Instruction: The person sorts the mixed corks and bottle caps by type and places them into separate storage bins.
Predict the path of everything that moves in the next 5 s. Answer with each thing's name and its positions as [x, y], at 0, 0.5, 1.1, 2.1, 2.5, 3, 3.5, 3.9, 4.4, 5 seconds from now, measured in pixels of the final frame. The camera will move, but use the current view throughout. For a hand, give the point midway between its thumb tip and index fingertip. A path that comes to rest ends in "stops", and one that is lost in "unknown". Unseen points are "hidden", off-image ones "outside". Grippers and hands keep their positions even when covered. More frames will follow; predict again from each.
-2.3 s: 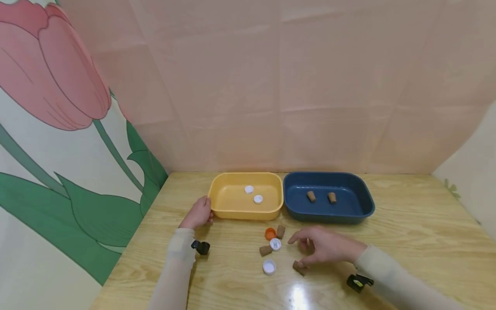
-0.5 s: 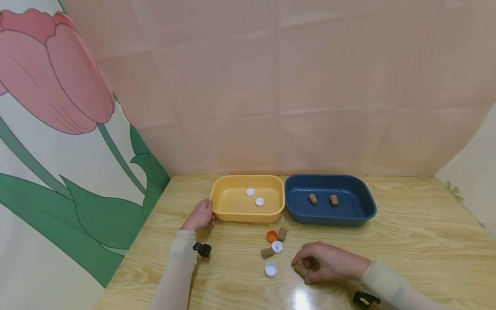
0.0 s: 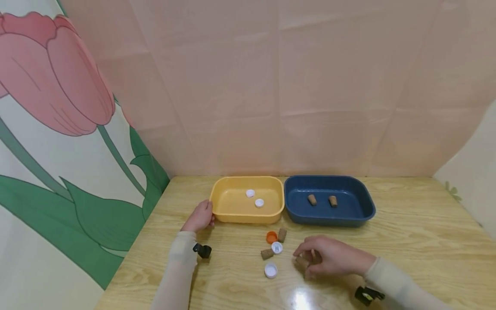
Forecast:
brown cork: [301, 264] [308, 235] [317, 205] [320, 188] [319, 188] [319, 190] [322, 193] [319, 197] stops
right hand: [309, 266] [314, 239] [323, 208] [327, 189] [326, 190] [327, 192] [329, 193] [329, 194] [326, 191] [307, 208]

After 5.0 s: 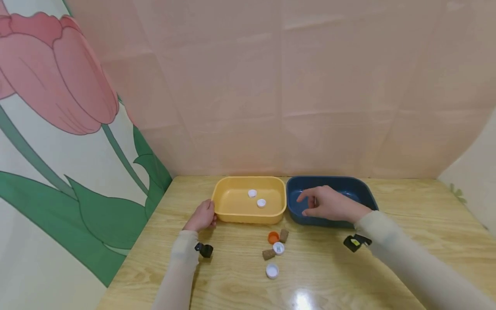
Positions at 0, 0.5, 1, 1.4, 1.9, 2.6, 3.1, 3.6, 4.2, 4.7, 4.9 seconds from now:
white bottle cap with printed inside: [278, 248] [278, 248] [278, 248] [278, 248] [279, 248] [280, 249] [280, 241] [277, 221] [268, 198] [260, 190] [256, 190]
right hand: [309, 209] [295, 243] [290, 251] [289, 250] [289, 251] [287, 253] [288, 244] [285, 224] [275, 201] [268, 193] [265, 193]

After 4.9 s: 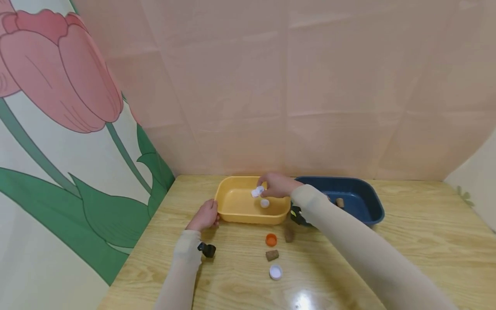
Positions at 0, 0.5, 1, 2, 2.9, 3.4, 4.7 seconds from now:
white bottle cap with printed inside: [260, 190] [255, 191] [253, 197] stops
right hand: [268, 193] [264, 194] [261, 198] [264, 199] [278, 220] [293, 235] [297, 236]

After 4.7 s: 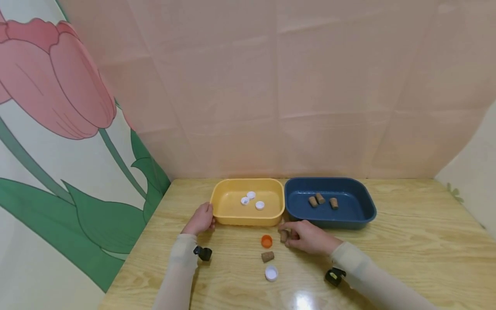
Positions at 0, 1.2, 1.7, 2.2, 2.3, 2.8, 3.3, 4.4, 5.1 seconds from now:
brown cork: [284, 236] [295, 214] [303, 199] [303, 190] [303, 190] [303, 193] [301, 195] stops
right hand: [291, 237] [303, 216] [311, 200] [311, 191] [311, 191] [311, 194] [309, 195] [308, 197] [295, 206]

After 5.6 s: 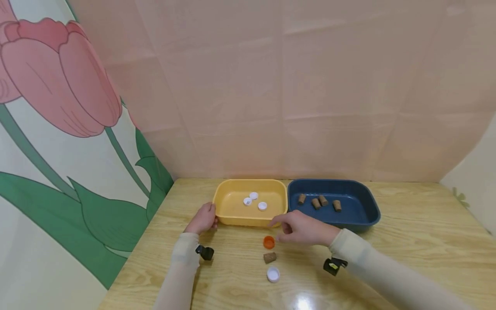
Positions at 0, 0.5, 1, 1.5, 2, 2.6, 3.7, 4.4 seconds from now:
orange bottle cap: [269, 242] [269, 242] [269, 242] [269, 242] [270, 242] [270, 239] [269, 205] [265, 188]
right hand: [281, 234] [277, 241] [277, 241] [276, 243] [276, 244] [277, 241] [276, 207] [272, 191]

